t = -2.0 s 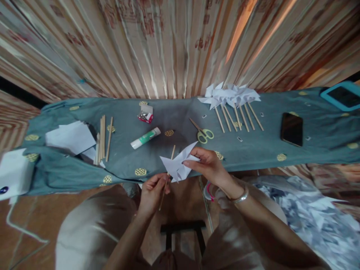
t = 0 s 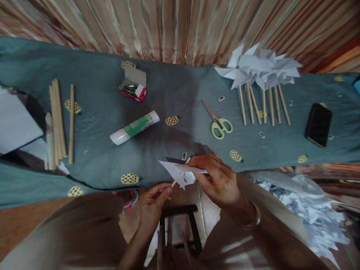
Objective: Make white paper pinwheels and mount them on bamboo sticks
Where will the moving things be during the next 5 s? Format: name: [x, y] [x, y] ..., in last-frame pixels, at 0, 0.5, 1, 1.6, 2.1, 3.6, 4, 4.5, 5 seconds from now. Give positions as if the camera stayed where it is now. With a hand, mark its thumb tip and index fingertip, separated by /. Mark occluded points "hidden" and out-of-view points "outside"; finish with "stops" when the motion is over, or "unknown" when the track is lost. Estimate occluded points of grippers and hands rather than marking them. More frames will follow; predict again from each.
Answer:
white paper pinwheel: [182, 173] [182, 161] [178, 153] [179, 155] [179, 154] [187, 142] [196, 137] [198, 140] [185, 142]
bamboo stick: [173, 185] [171, 193] [173, 201] [180, 207] [179, 205] hidden hidden hidden hidden
left hand: [172, 187]/[171, 186] [176, 190]/[173, 188] [179, 197]/[175, 193] [191, 206]/[182, 196] [189, 203]/[181, 198] [175, 136]/[180, 139] [212, 150]/[195, 139] [205, 151]/[195, 142] [190, 152]/[183, 144]
right hand: [195, 169]/[188, 168] [187, 158]/[185, 154] [184, 153]/[183, 149] [184, 155]/[186, 150] [184, 154]/[187, 151] [191, 144]/[188, 139] [201, 142]/[197, 141] [203, 145]/[200, 143] [188, 149]/[187, 143]

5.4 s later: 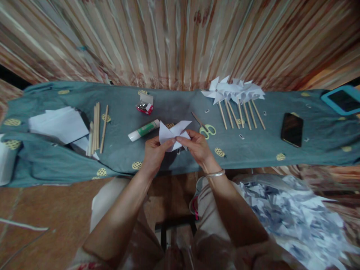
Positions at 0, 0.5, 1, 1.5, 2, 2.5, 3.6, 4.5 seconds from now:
white paper pinwheel: [174, 135] [174, 134] [172, 134] [171, 135] [169, 135] [170, 137] [179, 141] [177, 146]
small metal thumbtack: hidden [175, 137] [175, 136] [174, 137] [172, 136] [173, 139] [180, 143] [176, 148]
left hand: [178, 139]/[175, 137] [176, 138]/[173, 136] [175, 138]/[174, 136] [175, 138]/[173, 136] [172, 137]/[169, 135] [174, 138]/[170, 137] [171, 148]/[171, 147] [175, 149]/[174, 150]
right hand: [176, 138]/[179, 138] [182, 134]/[186, 130] [177, 137]/[177, 137] [177, 138]/[176, 137] [181, 137]/[182, 137] [176, 140]/[176, 138] [179, 144]/[179, 142] [176, 149]/[176, 147]

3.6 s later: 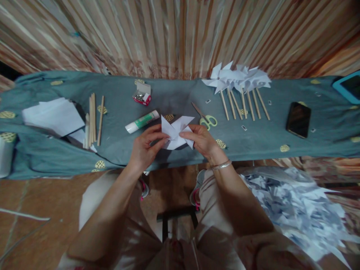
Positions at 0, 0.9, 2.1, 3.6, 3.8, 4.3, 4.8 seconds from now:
white paper pinwheel: [177, 132] [175, 137] [175, 137] [173, 135] [171, 135] [169, 134] [166, 130]
small metal thumbtack: [178, 134] [175, 139] [174, 140] [174, 138] [173, 138] [171, 134] [166, 129]
left hand: [169, 139]/[170, 138] [174, 140]/[173, 141] [174, 141]/[173, 142] [178, 138]/[174, 136] [177, 137]/[173, 135] [172, 135]/[171, 133] [167, 132]/[166, 131]
right hand: [178, 135]/[178, 133] [174, 141]/[175, 138] [173, 142]/[173, 138] [173, 138]/[173, 135] [172, 138]/[174, 136] [176, 136]/[177, 132] [182, 136]/[186, 133]

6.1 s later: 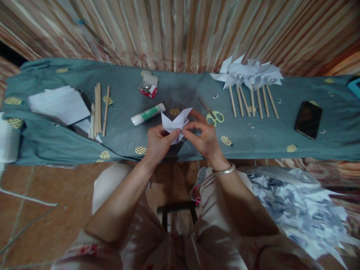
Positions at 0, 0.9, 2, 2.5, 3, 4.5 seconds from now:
white paper pinwheel: [176, 125] [150, 117] [154, 120] [159, 121] [165, 121] [178, 130]
small metal thumbtack: [182, 130] [193, 121] [188, 132] [191, 136] hidden [183, 134]
left hand: [182, 130]/[180, 126] [155, 121]/[151, 122] [159, 123]/[156, 123] [165, 123]/[161, 124] [169, 123]/[166, 124] [185, 134]/[182, 129]
right hand: [182, 131]/[182, 132] [194, 122]/[190, 122] [190, 133]/[186, 133] [192, 137]/[189, 137] [204, 133]/[198, 132] [185, 136]/[183, 137]

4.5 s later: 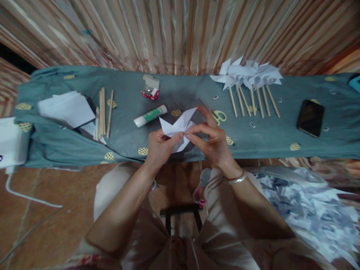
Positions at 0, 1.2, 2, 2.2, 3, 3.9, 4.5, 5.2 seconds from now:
right hand: [186, 136]/[185, 136] [186, 137]/[186, 136] [184, 136]/[185, 136] [184, 135]/[185, 136] [182, 134]/[182, 128] [180, 134]/[183, 133] stops

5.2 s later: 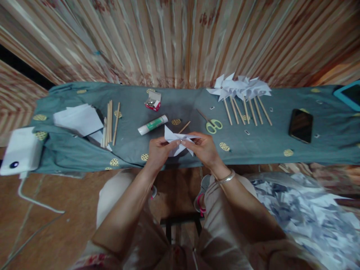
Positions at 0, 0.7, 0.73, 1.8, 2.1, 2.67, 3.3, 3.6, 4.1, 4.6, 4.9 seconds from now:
white paper pinwheel: [179, 141] [180, 138] [180, 137] [197, 132] [199, 137] [195, 141] [194, 144] [193, 146] [193, 151] [194, 145] [196, 144]
bamboo stick: [176, 138] [176, 138] [176, 138] [176, 138] [180, 135] [185, 137] [192, 140] [187, 142] [188, 145] [191, 150] [192, 151]
small metal thumbtack: [181, 142] [182, 140] [182, 139] [198, 133] [200, 138] [196, 143] [196, 148] [196, 146] hidden hidden hidden
left hand: [183, 141]/[180, 140] [185, 141]/[180, 137] [185, 141]/[180, 137] [175, 136]/[176, 132] [174, 138]/[177, 138] [182, 146]/[181, 143] [185, 147]/[185, 157] [183, 149]/[184, 156] [181, 151]/[184, 159] [185, 154]/[185, 169] [185, 155]/[189, 163]
right hand: [179, 143]/[182, 140] [181, 140]/[183, 141] [181, 140]/[183, 141] [201, 135]/[201, 131] [202, 140]/[202, 138] [197, 145]/[198, 145] [198, 149]/[198, 148] [201, 150]/[198, 150] [205, 153]/[199, 151] [208, 147]/[202, 144] [210, 146]/[204, 141]

